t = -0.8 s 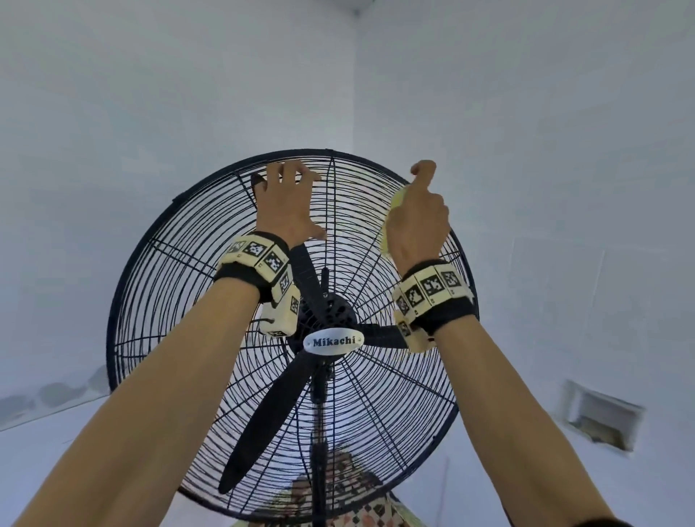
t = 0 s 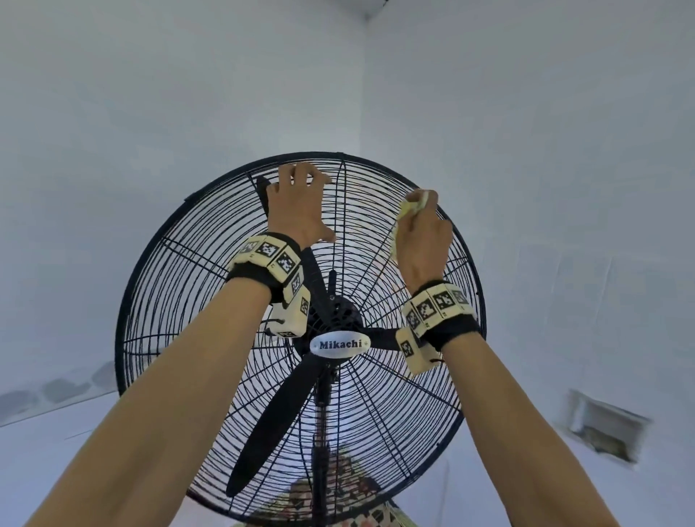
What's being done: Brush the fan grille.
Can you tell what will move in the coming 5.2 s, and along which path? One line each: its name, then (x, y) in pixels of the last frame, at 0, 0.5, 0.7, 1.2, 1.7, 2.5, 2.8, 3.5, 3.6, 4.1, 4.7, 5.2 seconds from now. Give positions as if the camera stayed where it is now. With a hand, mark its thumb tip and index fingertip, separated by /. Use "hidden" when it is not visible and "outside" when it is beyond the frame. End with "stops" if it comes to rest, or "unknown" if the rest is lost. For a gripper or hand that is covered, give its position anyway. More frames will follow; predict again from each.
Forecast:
pale green hand brush with yellow bristles: (405, 217) (401, 195) (381, 190) (424, 188) (386, 166) (425, 153) (341, 132) (359, 133) (362, 129) (354, 147) (354, 151) (357, 182)
left hand: (334, 240)/(324, 183) (332, 240)/(326, 183) (330, 239)/(323, 183) (332, 239)/(322, 183) (342, 200)/(324, 159) (348, 202)/(328, 158) (339, 201)/(317, 157) (342, 202)/(321, 157) (344, 201)/(323, 157) (341, 202)/(318, 157) (320, 218)/(288, 172) (318, 218)/(284, 173)
right hand: (410, 207)/(406, 197) (403, 178)/(403, 173) (400, 176)/(398, 171) (421, 178)/(425, 172) (402, 154)/(408, 145) (414, 158)/(433, 119) (355, 122)/(359, 93) (374, 114)/(384, 105) (374, 116)/(385, 107) (359, 115)/(374, 110) (349, 145)/(354, 129) (358, 148)/(360, 146)

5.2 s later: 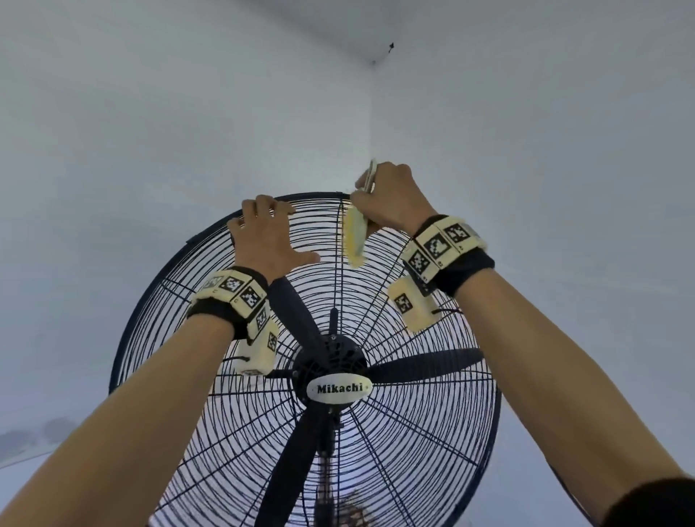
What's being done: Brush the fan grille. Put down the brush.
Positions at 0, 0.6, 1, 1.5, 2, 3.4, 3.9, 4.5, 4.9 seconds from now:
pale green hand brush with yellow bristles: (358, 221) (353, 230) (347, 270) (345, 333) (352, 336) (341, 380) (375, 371) (290, 450) outside
left hand: (320, 257)/(285, 212) (322, 259)/(288, 213) (320, 283)/(292, 237) (309, 332)/(283, 283) (308, 336)/(286, 283) (308, 338)/(284, 285) (311, 338)/(290, 284) (249, 453)/(247, 443) outside
right hand: (358, 188)/(361, 185) (348, 228)/(355, 199) (344, 265)/(347, 235) (347, 309)/(342, 294) (357, 319)/(355, 299) (324, 406)/(337, 360) (357, 386)/(373, 354) (268, 474)/(277, 462) outside

